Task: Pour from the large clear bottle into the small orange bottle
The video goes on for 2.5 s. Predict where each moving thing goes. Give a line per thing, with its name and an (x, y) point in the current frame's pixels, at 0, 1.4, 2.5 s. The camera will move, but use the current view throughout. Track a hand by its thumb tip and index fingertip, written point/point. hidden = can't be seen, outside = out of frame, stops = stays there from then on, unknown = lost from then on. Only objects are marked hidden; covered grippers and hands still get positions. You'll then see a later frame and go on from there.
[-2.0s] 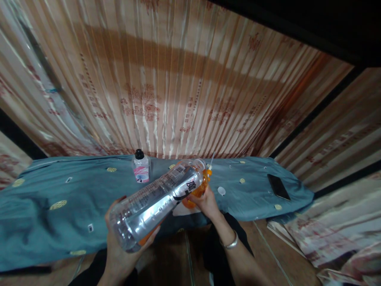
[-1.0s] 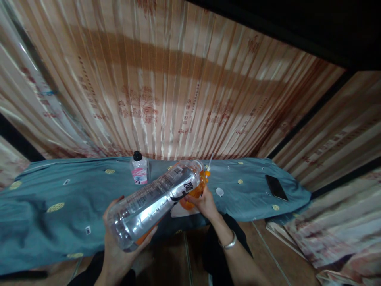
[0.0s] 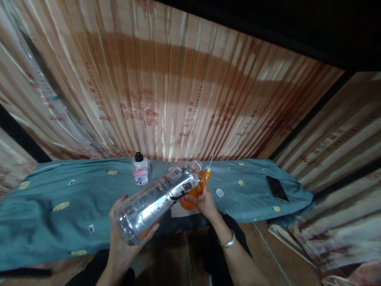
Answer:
large clear bottle with silver label: (157, 203) (157, 197) (149, 204)
left hand: (155, 221)/(124, 197) (151, 215)/(130, 192) (144, 218)/(125, 196)

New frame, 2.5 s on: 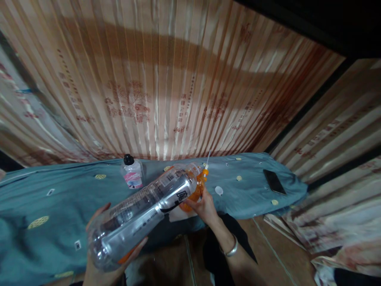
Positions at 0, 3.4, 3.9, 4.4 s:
left hand: (138, 232)/(113, 209) (130, 243)/(115, 203) (123, 239)/(116, 213) (123, 240)/(118, 219)

